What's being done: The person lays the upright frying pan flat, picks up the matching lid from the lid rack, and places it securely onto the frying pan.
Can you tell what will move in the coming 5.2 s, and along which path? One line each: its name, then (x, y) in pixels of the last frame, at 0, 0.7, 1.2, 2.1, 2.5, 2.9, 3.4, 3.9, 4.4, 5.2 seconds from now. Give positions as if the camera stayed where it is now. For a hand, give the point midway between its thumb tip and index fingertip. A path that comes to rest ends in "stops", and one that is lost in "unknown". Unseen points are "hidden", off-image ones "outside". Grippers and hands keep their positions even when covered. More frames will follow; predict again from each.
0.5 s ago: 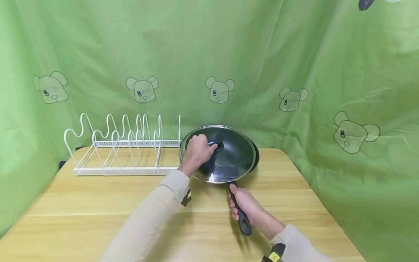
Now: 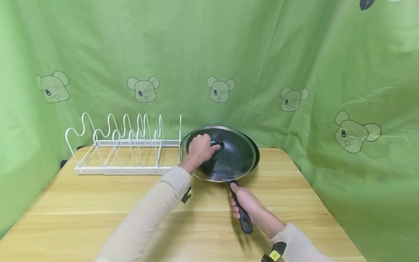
left hand: (224, 145) (218, 148) (220, 147) (227, 144) (227, 143) (225, 140) (226, 142) (227, 142) (219, 146) (178, 149)

